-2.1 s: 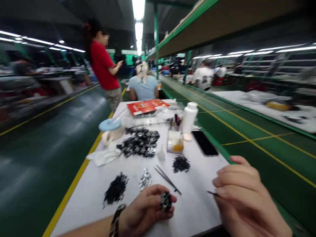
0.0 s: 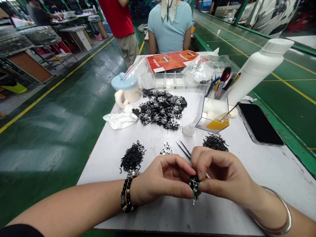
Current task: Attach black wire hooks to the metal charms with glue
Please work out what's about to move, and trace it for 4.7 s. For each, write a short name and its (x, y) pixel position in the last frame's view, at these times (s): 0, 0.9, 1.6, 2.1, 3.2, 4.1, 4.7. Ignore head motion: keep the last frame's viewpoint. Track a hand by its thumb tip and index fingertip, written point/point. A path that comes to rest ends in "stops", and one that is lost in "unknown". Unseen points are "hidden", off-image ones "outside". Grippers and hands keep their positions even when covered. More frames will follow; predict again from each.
black and silver metal charm: (195, 187) (200, 204) (197, 204) (199, 202) (194, 190) (190, 173) (188, 167)
black wire hook: hidden hidden hidden hidden hidden (230, 153) (196, 168)
left hand: (191, 197)/(193, 173) (194, 227)/(197, 202) (198, 212)/(195, 195) (200, 213)/(193, 196) (192, 189)/(198, 182) (186, 172)/(190, 165) (186, 167)/(191, 159)
right hand: (197, 186)/(204, 182) (206, 217)/(197, 202) (202, 206)/(200, 198) (204, 211)/(195, 196) (228, 141)/(227, 142) (240, 152)/(238, 150) (200, 166)/(199, 171)

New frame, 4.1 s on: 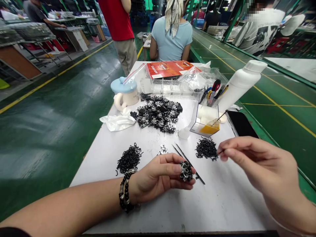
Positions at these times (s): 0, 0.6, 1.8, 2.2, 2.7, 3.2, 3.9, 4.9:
black and silver metal charm: (186, 171) (184, 166) (182, 161) (183, 161) (182, 160) (184, 165) stops
black wire hook: (220, 153) (191, 167) (187, 164) (187, 165) hidden hidden hidden hidden
left hand: (183, 170)/(186, 164) (183, 166)/(187, 159) (182, 160)/(183, 156) (183, 161)/(183, 158) (184, 160)/(180, 155) (187, 162)/(183, 161) (188, 165)/(182, 164) (186, 162)/(184, 168)
right hand: (228, 152)/(227, 150) (194, 164)/(194, 169) (191, 168)/(188, 166) (193, 167)/(188, 165) (192, 164)/(189, 166) (192, 168)/(192, 171) (193, 170)/(193, 174) (191, 172)/(191, 176)

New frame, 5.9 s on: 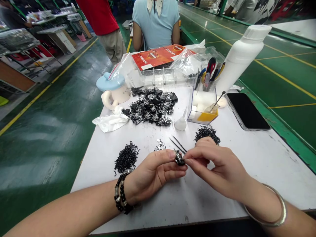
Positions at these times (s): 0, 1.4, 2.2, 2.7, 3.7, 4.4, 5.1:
black and silver metal charm: (179, 158) (177, 154) (177, 156) (179, 158) (184, 171) (179, 161) (175, 162)
left hand: (177, 155)/(180, 157) (176, 153)/(181, 150) (177, 155)/(177, 151) (176, 155)/(182, 149) (174, 176)/(185, 169) (174, 173)/(184, 163) (173, 168)/(182, 157)
right hand: (189, 160)/(187, 164) (189, 163)/(183, 159) (186, 165)/(183, 162) (183, 167)/(177, 147) (181, 175)/(179, 166) (177, 172)/(171, 161) (181, 168)/(176, 160)

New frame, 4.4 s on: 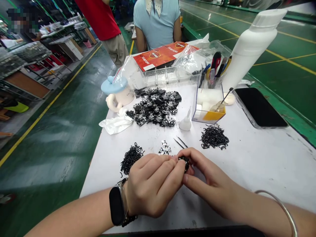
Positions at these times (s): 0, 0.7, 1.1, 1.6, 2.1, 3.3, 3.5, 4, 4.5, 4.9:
black and silver metal charm: (184, 164) (180, 165) (186, 171) (183, 171) (184, 169) (190, 176) stops
small white glue bottle: (186, 122) (186, 122) (186, 122) (186, 122) (186, 122) (233, 133) (231, 153) (224, 154) (224, 154) (227, 154)
left hand: (179, 177)/(190, 166) (178, 171)/(187, 160) (190, 180)/(186, 168) (184, 175)/(181, 167) (186, 173)/(180, 165) (190, 178)/(186, 173) stops
right hand: (182, 175)/(176, 164) (187, 171)/(181, 162) (189, 166)/(198, 177) (186, 171)/(192, 172) (190, 168)/(188, 150) (237, 126)/(234, 133) (226, 152)/(235, 154) (214, 152)/(222, 157) (217, 154)/(223, 159) (220, 150)/(226, 156)

